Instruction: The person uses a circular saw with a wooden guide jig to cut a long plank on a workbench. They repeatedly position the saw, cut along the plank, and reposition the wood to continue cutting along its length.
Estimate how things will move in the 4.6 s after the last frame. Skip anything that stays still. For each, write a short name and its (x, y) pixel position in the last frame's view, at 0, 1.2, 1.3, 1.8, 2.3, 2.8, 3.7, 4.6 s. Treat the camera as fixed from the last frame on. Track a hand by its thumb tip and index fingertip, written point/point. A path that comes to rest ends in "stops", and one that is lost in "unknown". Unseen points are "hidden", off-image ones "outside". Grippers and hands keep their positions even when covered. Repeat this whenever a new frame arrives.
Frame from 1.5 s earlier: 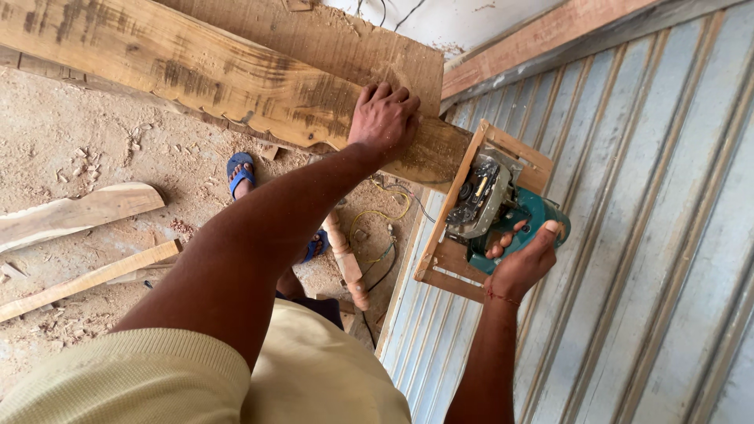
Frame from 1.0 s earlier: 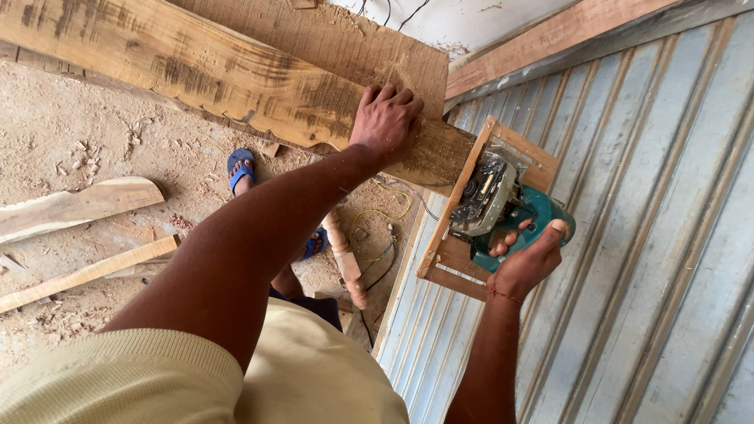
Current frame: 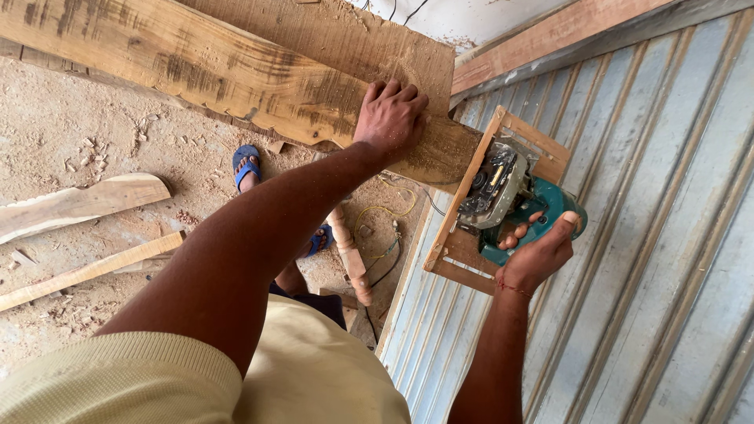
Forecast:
green circular saw with wooden guide jig: (509, 203) (512, 197) (512, 196) (514, 194) (514, 191) (517, 187) (521, 178) (530, 158)
right hand: (577, 217)/(535, 220) (581, 210)/(538, 213) (583, 209)/(539, 213) (584, 205)/(540, 211) (585, 202)/(542, 206) (588, 197)/(545, 202) (593, 184)/(550, 190) (603, 157)/(560, 167)

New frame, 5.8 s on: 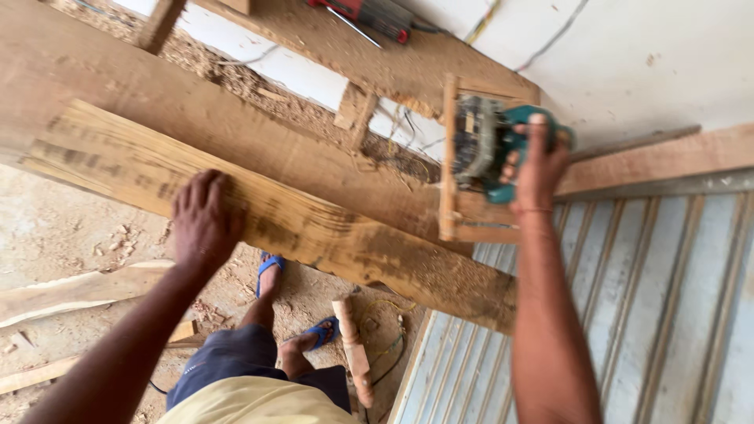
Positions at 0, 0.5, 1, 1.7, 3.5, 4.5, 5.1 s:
green circular saw with wooden guide jig: (497, 151) (427, 138) stops
long wooden plank: (289, 221) (286, 222) (315, 237) (309, 232) (310, 239) (269, 221) (266, 221)
left hand: (245, 201)/(220, 172) (242, 208)/(222, 179) (242, 178)/(222, 170) (254, 168)/(224, 155) (204, 161)/(141, 128) (257, 223)/(234, 158) (260, 221)/(237, 161)
right hand: (538, 118)/(520, 132) (441, 121)/(426, 125) (538, 283)/(531, 287) (531, 277)/(523, 289) (531, 298)/(505, 299) (465, 206)/(485, 196) (436, 129)/(435, 137)

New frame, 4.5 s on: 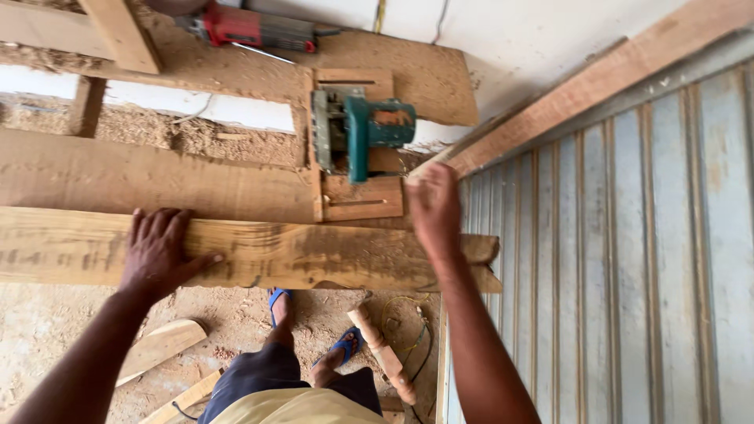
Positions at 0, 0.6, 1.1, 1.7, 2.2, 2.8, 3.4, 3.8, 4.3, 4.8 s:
green circular saw with wooden guide jig: (358, 135) (363, 136) (361, 140) (358, 142) (358, 147) (358, 150) (357, 150) (356, 151) (356, 137) (416, 148)
long wooden plank: (236, 253) (232, 255) (240, 255) (240, 255) (240, 255) (240, 255) (240, 255) (240, 255) (205, 259) (225, 257)
left hand: (224, 259)/(186, 205) (225, 256)/(188, 207) (343, 157)/(334, 110) (327, 141)/(336, 104) (332, 141)/(330, 103) (327, 131)/(327, 105) (334, 154)/(333, 93) (323, 130)/(327, 94) (301, 275)/(293, 205) (286, 289)/(292, 219)
right hand: (414, 184)/(432, 169) (359, 121)/(366, 128) (339, 100)/(335, 94) (357, 112)/(366, 125) (335, 100)/(329, 100) (330, 89)/(330, 92) (322, 84)/(327, 83) (318, 72)/(354, 109) (333, 138)/(355, 147) (466, 124)/(444, 127)

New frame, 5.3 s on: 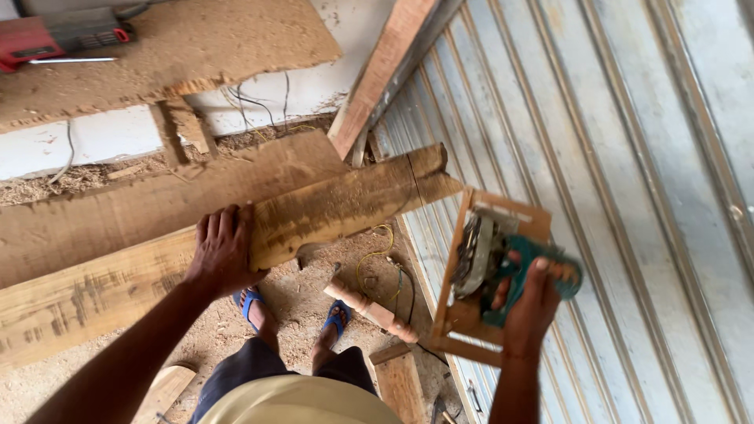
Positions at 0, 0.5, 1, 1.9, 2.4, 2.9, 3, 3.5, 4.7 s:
green circular saw with wooden guide jig: (501, 273) (446, 277) (437, 260) (435, 251) (434, 245) (436, 236) (436, 235) (438, 228) (437, 217)
long wooden plank: (194, 257) (211, 248) (208, 255) (205, 260) stops
left hand: (263, 269)/(246, 202) (307, 191)/(304, 185) (325, 186)/(327, 183) (337, 181)/(334, 183) (338, 185)/(336, 180) (339, 188)/(337, 180) stops
right hand: (542, 258)/(513, 256) (491, 280)/(463, 269) (483, 265)/(451, 254) (485, 251)/(454, 262) (485, 244)/(455, 255) (487, 233)/(458, 246) (487, 231)/(458, 244) (489, 223)/(460, 237) (492, 210)/(463, 226)

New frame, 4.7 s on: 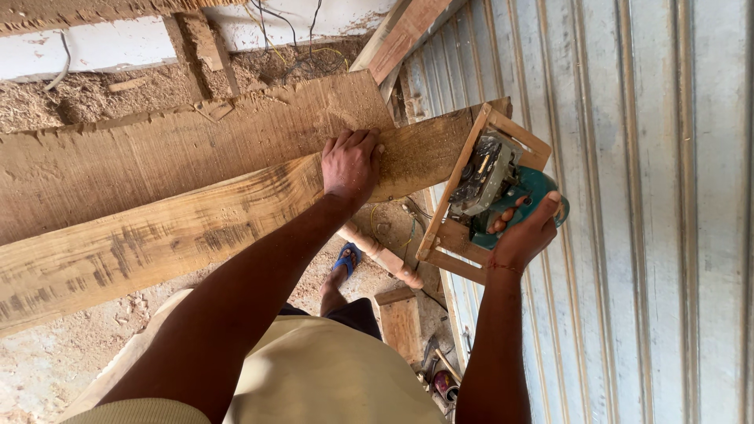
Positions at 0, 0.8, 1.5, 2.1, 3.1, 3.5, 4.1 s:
green circular saw with wooden guide jig: (492, 191) (495, 185) (496, 179) (484, 206) (530, 247) (505, 225) (496, 212)
long wooden plank: (236, 214) (240, 211) (242, 212) (242, 212) (240, 193) (228, 198) (207, 203)
left hand: (379, 145)/(378, 132) (378, 145)/(377, 132) (378, 145)/(376, 133) (379, 143)/(377, 132) (351, 172)/(338, 122) (358, 124)/(348, 128) (363, 126)/(354, 130)
right hand: (560, 194)/(519, 205) (562, 188)/(521, 200) (565, 182)/(523, 194) (549, 213)/(509, 222) (577, 248)/(542, 241) (555, 219)/(520, 217) (554, 204)/(521, 218)

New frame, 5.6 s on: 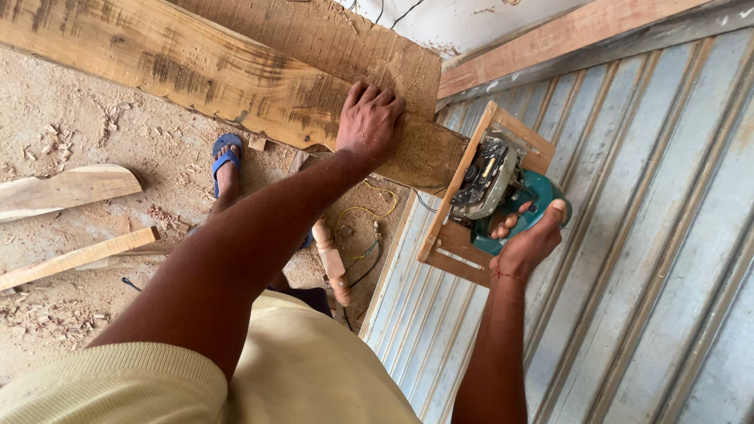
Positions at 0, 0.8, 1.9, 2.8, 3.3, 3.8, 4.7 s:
green circular saw with wooden guide jig: (497, 193) (528, 131) outside outside stops
long wooden plank: (212, 73) (217, 76) (200, 74) (253, 94) hidden hidden (220, 76)
small wooden offcut: hidden hidden hidden (469, 181) (414, 224) (367, 261) (393, 194)
left hand: (406, 113)/(397, 112) (403, 114)/(398, 112) (183, 68)/(150, 22) (154, 2)/outside unknown
right hand: (565, 204)/(525, 209) (605, 121)/(563, 135) outside (501, 152)/(486, 159) (476, 141)/(442, 117) (385, 245)/(367, 245) (352, 225)/(347, 229)

